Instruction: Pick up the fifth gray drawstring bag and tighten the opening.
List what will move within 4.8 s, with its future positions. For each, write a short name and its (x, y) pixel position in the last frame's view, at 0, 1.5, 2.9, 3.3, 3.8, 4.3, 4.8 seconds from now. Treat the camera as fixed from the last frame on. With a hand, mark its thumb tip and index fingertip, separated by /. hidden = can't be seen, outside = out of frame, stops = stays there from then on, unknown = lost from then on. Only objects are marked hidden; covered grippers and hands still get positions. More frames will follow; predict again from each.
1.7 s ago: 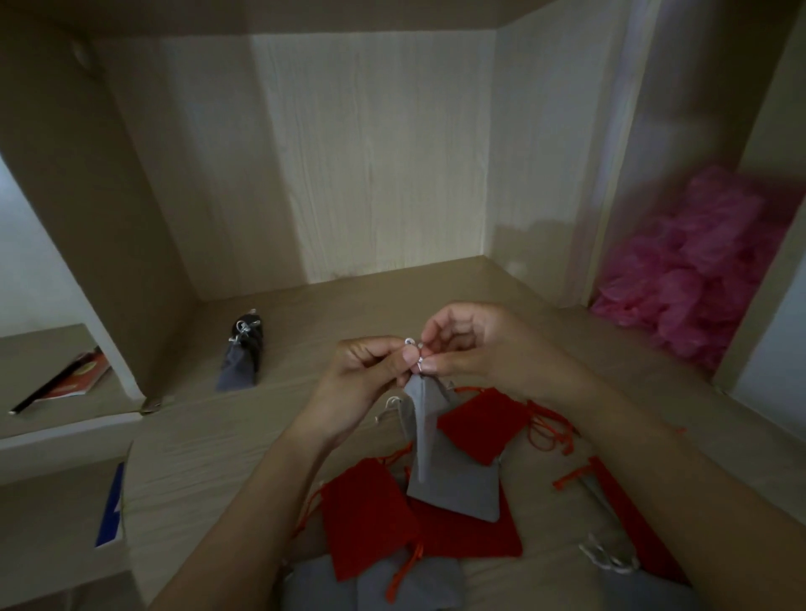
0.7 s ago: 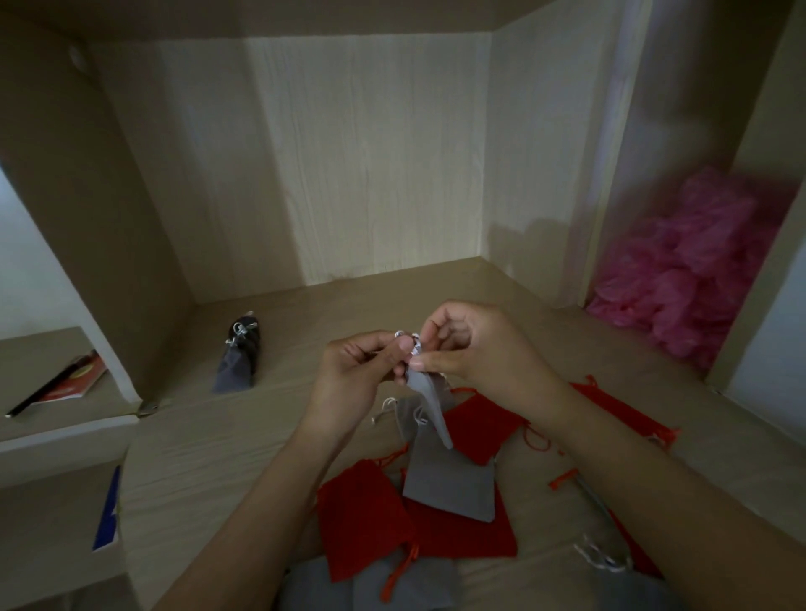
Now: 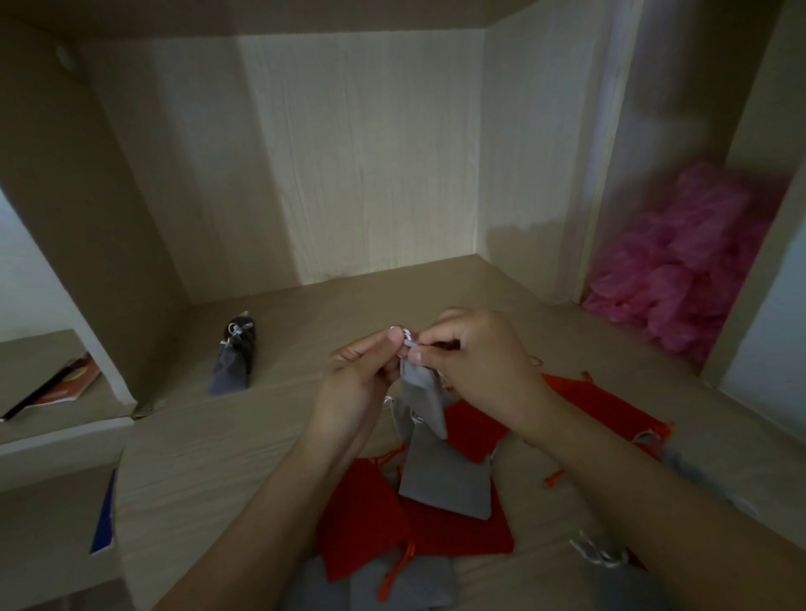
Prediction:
small gray drawstring bag: (423, 393) (403, 407) (416, 406) (386, 386) (396, 371) (386, 366) (385, 363)
left hand: (402, 332)/(419, 348) (391, 337)/(402, 315) (402, 355)/(393, 358) (382, 326)/(360, 309) (392, 329)/(369, 316) (387, 317)/(357, 325) (392, 323)/(387, 315)
right hand: (408, 348)/(411, 354) (394, 347)/(391, 347) (413, 352)/(423, 369) (393, 322)/(403, 362) (399, 330)/(392, 338) (397, 326)/(390, 334) (397, 328)/(387, 335)

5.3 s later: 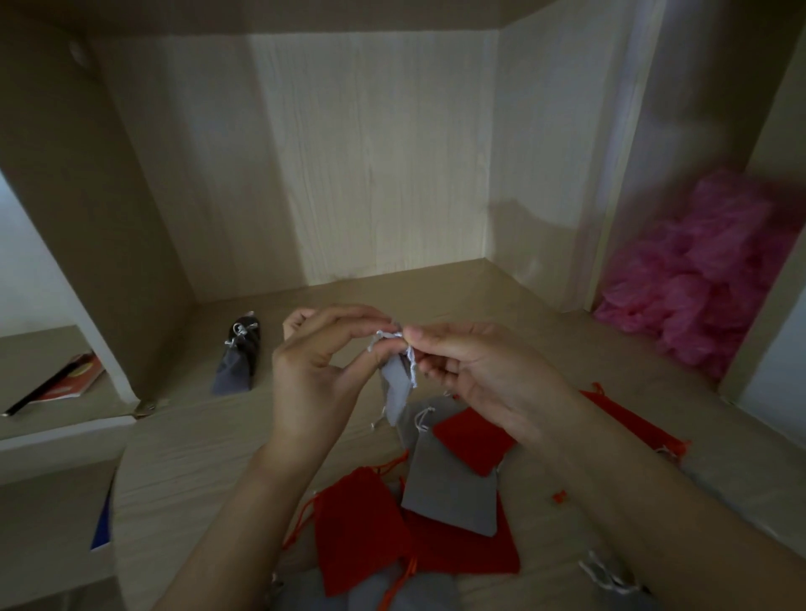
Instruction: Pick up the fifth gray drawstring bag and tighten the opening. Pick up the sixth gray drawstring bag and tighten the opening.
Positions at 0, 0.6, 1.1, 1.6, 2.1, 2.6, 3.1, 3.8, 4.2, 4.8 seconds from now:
small gray drawstring bag: (397, 384) (411, 409) (407, 399) (405, 330) (495, 455) (445, 390) (308, 332) (288, 321) (289, 320) (290, 331)
left hand: (403, 336)/(398, 325) (404, 340)/(411, 345) (397, 333)/(389, 339) (439, 360)/(431, 378) (472, 386)/(474, 404) (414, 338)/(414, 345) (288, 328)/(289, 333) (333, 348)/(314, 356) (319, 345)/(305, 340) (332, 338)/(311, 341)
right hand: (401, 333)/(395, 343) (408, 333)/(401, 339) (408, 330)/(410, 343) (445, 314)/(443, 327) (517, 269)/(516, 283) (420, 353)/(431, 352) (425, 399)/(428, 366) (418, 398)/(421, 385) (417, 399)/(421, 391) (405, 416)/(405, 382)

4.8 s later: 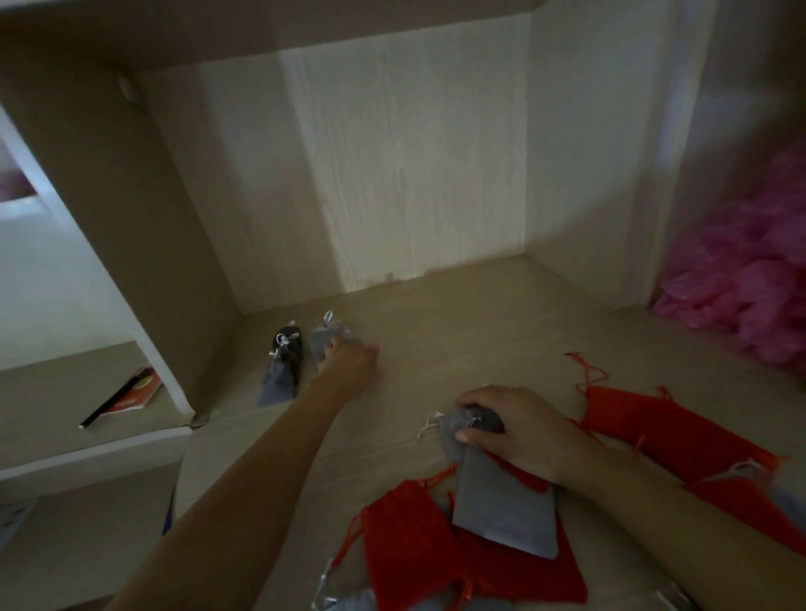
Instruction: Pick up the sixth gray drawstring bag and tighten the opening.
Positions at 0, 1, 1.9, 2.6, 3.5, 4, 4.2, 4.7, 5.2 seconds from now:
small gray drawstring bag: (461, 428) (466, 421) (412, 406) (404, 426) (453, 525) (425, 483) (451, 478) (429, 467) (451, 452)
left hand: (371, 345)/(351, 349) (464, 333)/(480, 370) (350, 327)/(374, 325) (324, 341)/(325, 348) (459, 401)/(461, 413) (424, 352)/(449, 371) (449, 383)/(459, 372) (457, 382)/(452, 377) (440, 362)/(457, 368)
right hand: (450, 426)/(448, 390) (470, 369)/(472, 363) (482, 362)/(481, 376) (502, 337)/(519, 378) (447, 368)/(456, 386) (438, 391)/(439, 410) (464, 375)/(465, 402) (447, 386)/(452, 361) (506, 348)/(496, 349)

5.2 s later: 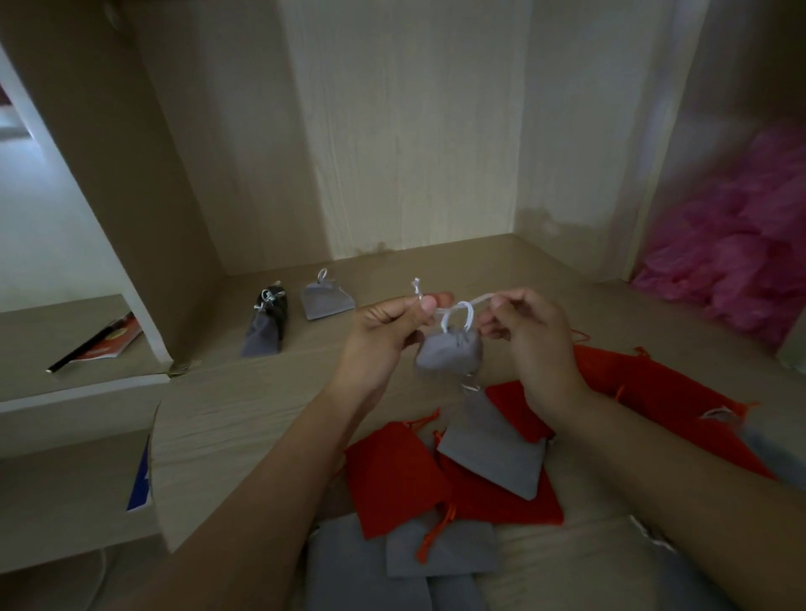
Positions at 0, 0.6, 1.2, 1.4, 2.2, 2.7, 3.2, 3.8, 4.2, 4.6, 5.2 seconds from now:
small gray drawstring bag: (450, 353) (486, 354) (488, 346) (497, 350) (436, 369) (455, 377) (463, 364) (460, 365) (464, 370) (448, 359) (452, 376)
left hand: (433, 304)/(449, 312) (456, 340)/(467, 354) (450, 361)/(453, 378) (435, 338)/(450, 356) (423, 297)/(436, 314) (439, 324)/(453, 321) (448, 315)/(456, 299) (435, 296)/(446, 320) (443, 304)/(451, 315) stops
right hand: (496, 299)/(487, 301) (520, 295)/(521, 294) (463, 315)/(459, 295) (498, 320)/(481, 312) (459, 316)/(459, 329) (454, 323)/(439, 316) (459, 303)/(439, 298) (440, 319)/(447, 300) (445, 320)/(454, 314) (439, 330)/(435, 327) (442, 319)/(433, 314)

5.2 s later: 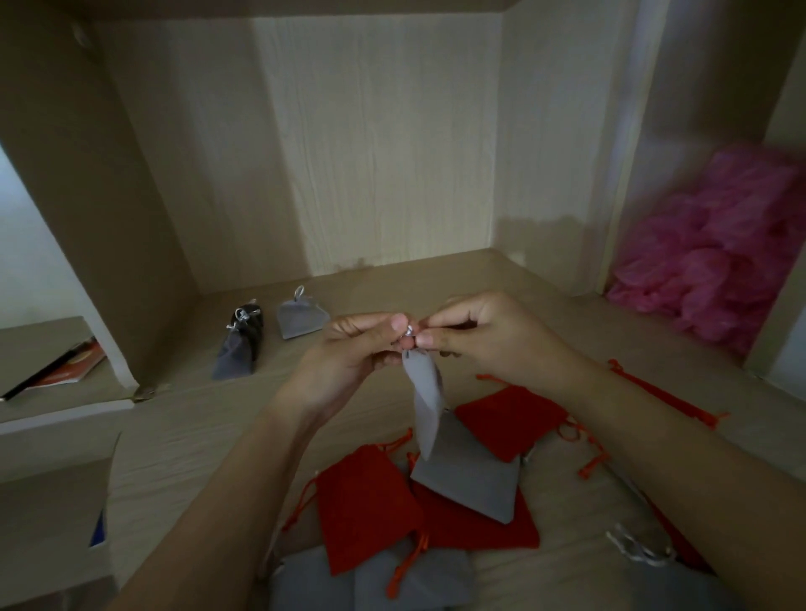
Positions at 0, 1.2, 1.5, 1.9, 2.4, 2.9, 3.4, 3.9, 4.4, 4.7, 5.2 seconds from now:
small gray drawstring bag: (424, 397) (418, 372) (421, 373) (424, 336) (414, 287) (414, 307) (428, 294) (412, 281) (417, 301) (431, 368) (338, 330)
left hand: (415, 318)/(424, 336) (398, 312)/(398, 320) (415, 319)/(414, 320) (403, 308)/(399, 305) (440, 332)/(434, 328) (429, 330)/(425, 317) (420, 327)/(420, 314) (425, 333)/(428, 340) (444, 346)/(448, 360) (427, 339)/(421, 307) (323, 313)/(329, 316)
right hand: (414, 337)/(405, 333) (425, 301)/(416, 326) (420, 324)/(413, 326) (435, 299)/(427, 309) (449, 297)/(438, 300) (437, 300)/(439, 307) (442, 307)/(436, 302) (450, 302)/(448, 302) (458, 305)/(446, 305) (447, 309)/(449, 313) (439, 422)/(459, 409)

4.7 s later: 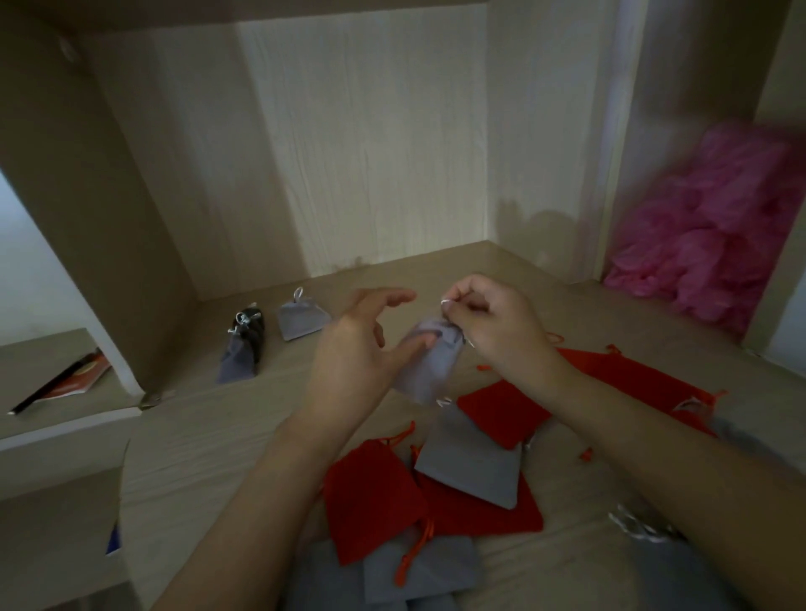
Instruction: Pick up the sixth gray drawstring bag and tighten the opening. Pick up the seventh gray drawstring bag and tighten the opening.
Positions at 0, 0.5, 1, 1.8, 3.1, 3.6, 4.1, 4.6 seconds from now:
small gray drawstring bag: (428, 360) (337, 328) (310, 319) (311, 315) (291, 312) stops
gray drawstring bag: (469, 456) (469, 456) (464, 456) (461, 434) (417, 369) (364, 364) (374, 351) (387, 394)
left hand: (425, 333)/(417, 302) (322, 312)/(328, 315) (289, 313)/(280, 320) (317, 331)/(341, 345) (362, 309)/(385, 316) (298, 303)/(313, 300) (280, 313)/(288, 306) (352, 314)/(369, 337)
right hand: (444, 303)/(445, 306) (440, 414)/(460, 401) (433, 424)/(441, 403) (436, 392)/(439, 381) (425, 319)/(433, 347) (439, 322)/(425, 310) (480, 286)/(481, 298) (428, 277)/(423, 276)

